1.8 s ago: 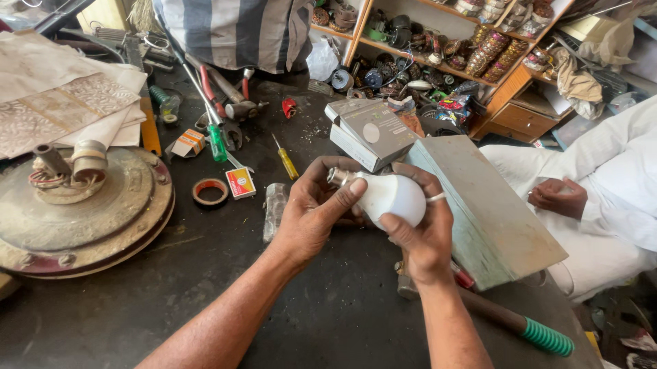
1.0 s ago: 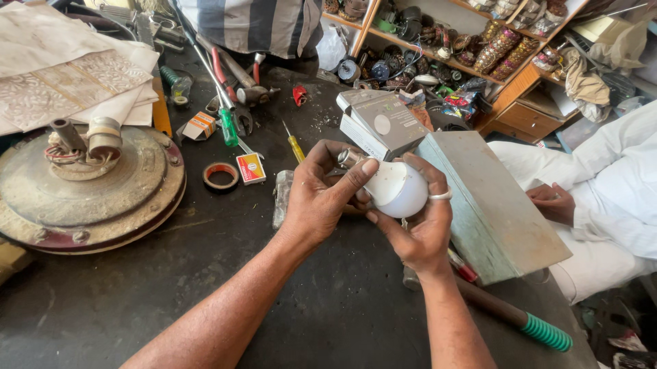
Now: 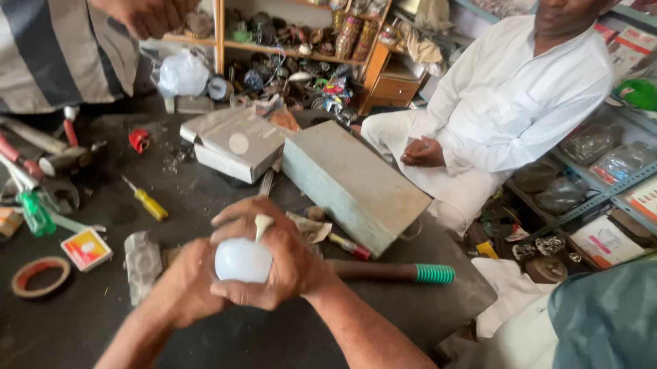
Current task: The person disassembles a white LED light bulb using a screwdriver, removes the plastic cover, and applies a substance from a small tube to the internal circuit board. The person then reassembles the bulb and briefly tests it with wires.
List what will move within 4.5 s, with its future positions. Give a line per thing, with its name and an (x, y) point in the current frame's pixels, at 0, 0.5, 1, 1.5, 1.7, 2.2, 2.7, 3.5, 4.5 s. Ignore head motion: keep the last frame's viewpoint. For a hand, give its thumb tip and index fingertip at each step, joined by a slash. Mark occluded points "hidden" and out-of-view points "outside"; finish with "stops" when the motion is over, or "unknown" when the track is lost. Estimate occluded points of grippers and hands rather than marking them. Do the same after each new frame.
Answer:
white LED light bulb: (242, 261) (248, 256) (250, 255) (274, 265) (264, 267) (291, 255) (310, 275) (288, 283) (301, 280)
left hand: (230, 284)/(241, 257) (250, 282)/(245, 258) (260, 278)/(247, 260) (278, 286)/(264, 274) (281, 288)/(270, 270) (299, 278)/(281, 255) (316, 301)/(300, 280) (303, 298)/(294, 250) (285, 307)/(280, 284)
right hand: (218, 291)/(223, 244) (235, 268)/(238, 256) (232, 259)/(241, 251) (256, 264)/(264, 257) (240, 267)/(252, 255) (262, 250)/(289, 237) (280, 279)/(297, 262) (278, 282)/(281, 262) (285, 270)/(283, 260)

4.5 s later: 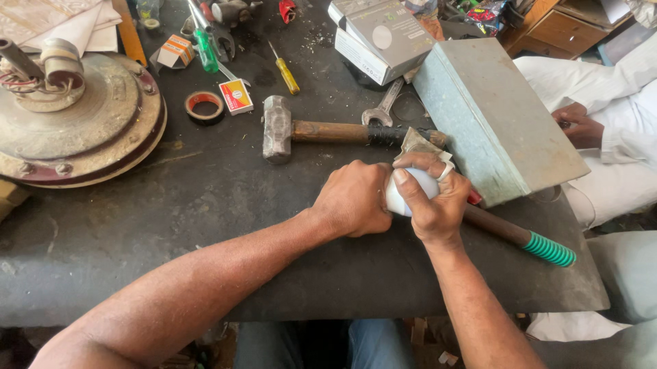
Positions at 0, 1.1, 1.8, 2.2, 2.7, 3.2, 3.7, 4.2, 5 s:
white LED light bulb: (407, 192) (408, 200) (391, 197) (387, 201) (399, 195) (401, 194) (399, 193) (395, 194) (388, 198)
tester screwdriver with red cap: (472, 196) hidden hidden (472, 181) (444, 243) (444, 236) (430, 217) (423, 213) (421, 208)
left hand: (381, 211)/(381, 189) (385, 220)/(381, 194) (391, 239)/(384, 168) (386, 234)/(400, 169) (414, 224)/(404, 169) (413, 220)/(408, 168) (408, 218)/(405, 168) (403, 224)/(406, 162) (398, 230)/(404, 165)
right hand: (399, 174)/(398, 165) (410, 184)/(408, 172) (461, 183)/(465, 168) (482, 196)/(487, 180) (431, 258)/(440, 228) (428, 244)/(434, 222) (424, 234)/(431, 220) (425, 237)/(422, 215) (435, 239)/(439, 226)

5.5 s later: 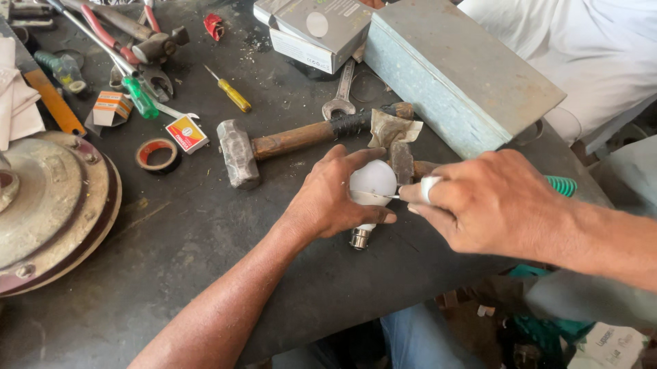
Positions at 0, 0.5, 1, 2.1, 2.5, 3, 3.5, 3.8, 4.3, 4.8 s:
white LED light bulb: (371, 193) (370, 192) (372, 190) (384, 179) (390, 181) (395, 185) (383, 180) (390, 181) (393, 184) (386, 194)
tester screwdriver with red cap: (396, 198) (390, 198) (412, 191) hidden hidden hidden hidden (424, 214) stops
left hand: (388, 225)/(377, 154) (386, 223)/(377, 153) (385, 223)/(376, 148) (380, 206)/(366, 172) (373, 206)/(367, 192) (377, 210)/(368, 188) (393, 221)/(379, 207) (403, 216)/(391, 211) (401, 223)/(397, 219) (403, 236)/(397, 223)
right hand: (415, 215)/(409, 197) (429, 213)/(402, 197) (411, 190)/(408, 178) (358, 161)/(369, 152) (366, 163)/(370, 156) (375, 166)/(377, 160) (367, 195)/(363, 158) (371, 170)/(369, 160) (379, 169)/(373, 166) (372, 192)/(362, 172)

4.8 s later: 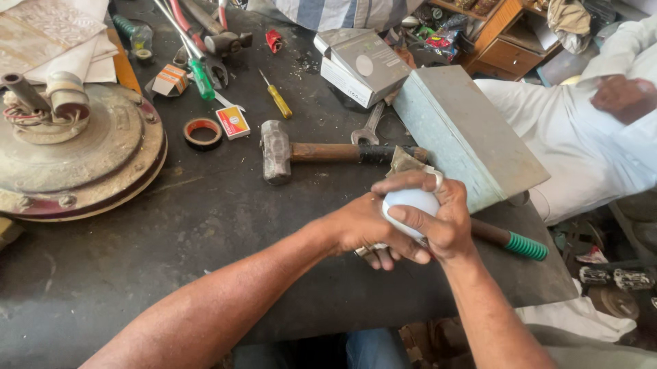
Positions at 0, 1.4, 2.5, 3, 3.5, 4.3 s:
white LED light bulb: (408, 213) (410, 201) (402, 215) (397, 218) (377, 219) (380, 218)
left hand: (414, 253)/(408, 243) (405, 232)/(383, 212) (387, 233)/(377, 212) (372, 234)/(374, 210) (362, 247)/(357, 194) (359, 248)/(351, 212)
right hand: (398, 207)/(392, 189) (392, 184)/(403, 179) (398, 205)/(407, 193) (395, 206)/(402, 192) (449, 209)/(425, 177) (531, 195)/(490, 91)

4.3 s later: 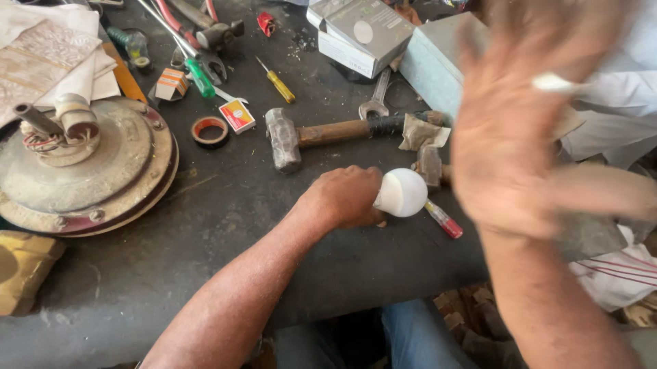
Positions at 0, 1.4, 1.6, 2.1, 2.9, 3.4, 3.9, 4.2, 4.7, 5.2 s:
white LED light bulb: (397, 193) (396, 187) (407, 182) (398, 163) (379, 126) (379, 129) (371, 148) (383, 173) (380, 161) (379, 192)
tester screwdriver with red cap: (438, 215) (438, 215) (438, 215) (438, 215) (438, 215) (438, 215) (438, 215) (442, 218) (451, 224) (432, 219)
left hand: (378, 225)/(367, 189) (370, 206)/(366, 187) (368, 204)/(366, 191) (372, 197)/(366, 169) (377, 151)/(356, 132) (373, 160)/(360, 130) (374, 179)/(358, 116) (387, 207)/(376, 134) (400, 161)/(384, 129) (403, 169)/(393, 161)
right hand: (562, 150)/(505, 37) (474, 177)/(457, 56) (454, 183)/(447, 59) (415, 195)/(413, 89) (367, 112)/(361, 103) (373, 113)/(362, 106) (409, 100)/(400, 99) (420, 208)/(415, 179) (438, 229)/(438, 205) (430, 221)/(426, 200)

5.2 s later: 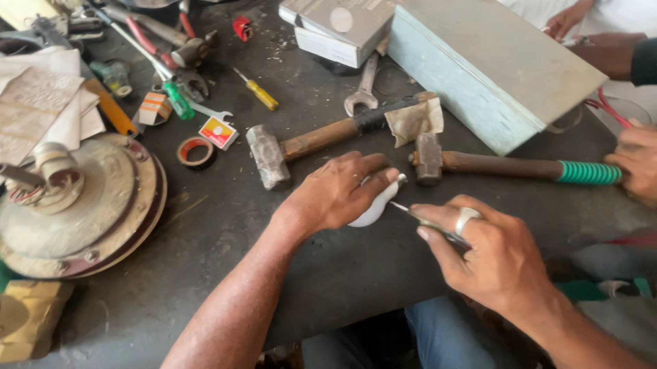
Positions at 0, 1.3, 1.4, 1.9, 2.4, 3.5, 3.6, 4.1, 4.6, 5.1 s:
white LED light bulb: (374, 202) (391, 197) (392, 197) (393, 199) (393, 197) (386, 195) stops
tester screwdriver with red cap: (431, 224) (410, 211) (411, 210) (408, 212) (406, 209) (401, 205) (407, 206) (402, 203) (407, 200) hidden
left hand: (393, 176)/(386, 165) (387, 172)/(388, 169) (387, 172)/(387, 171) (389, 173)/(388, 170) (388, 172)/(387, 168) (383, 167)/(383, 166) stops
right hand: (427, 231)/(420, 208) (418, 227)/(416, 215) (421, 227)/(415, 213) (423, 230)/(416, 215) (425, 229)/(414, 214) (419, 222)/(412, 210) (417, 217)/(409, 206) (418, 217)/(408, 206) (415, 206)/(408, 195) (420, 218)/(407, 203)

